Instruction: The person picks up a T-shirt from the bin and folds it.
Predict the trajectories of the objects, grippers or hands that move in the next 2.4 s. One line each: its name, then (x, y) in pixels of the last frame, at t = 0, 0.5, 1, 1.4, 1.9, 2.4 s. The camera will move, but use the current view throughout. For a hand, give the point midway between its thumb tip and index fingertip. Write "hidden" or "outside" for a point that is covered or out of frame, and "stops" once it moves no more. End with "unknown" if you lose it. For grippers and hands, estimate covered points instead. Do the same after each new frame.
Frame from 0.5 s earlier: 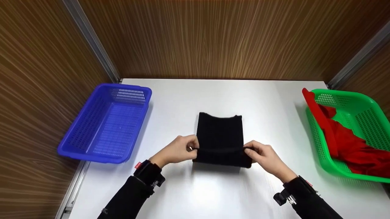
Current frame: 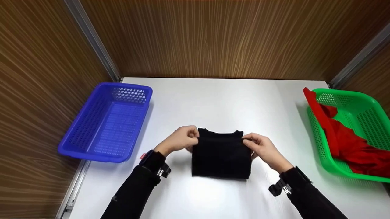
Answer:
left hand: (200, 139) (205, 127) (207, 130) (205, 131) (203, 131) unknown
right hand: (245, 140) (244, 131) (241, 134) (242, 133) (245, 133) unknown

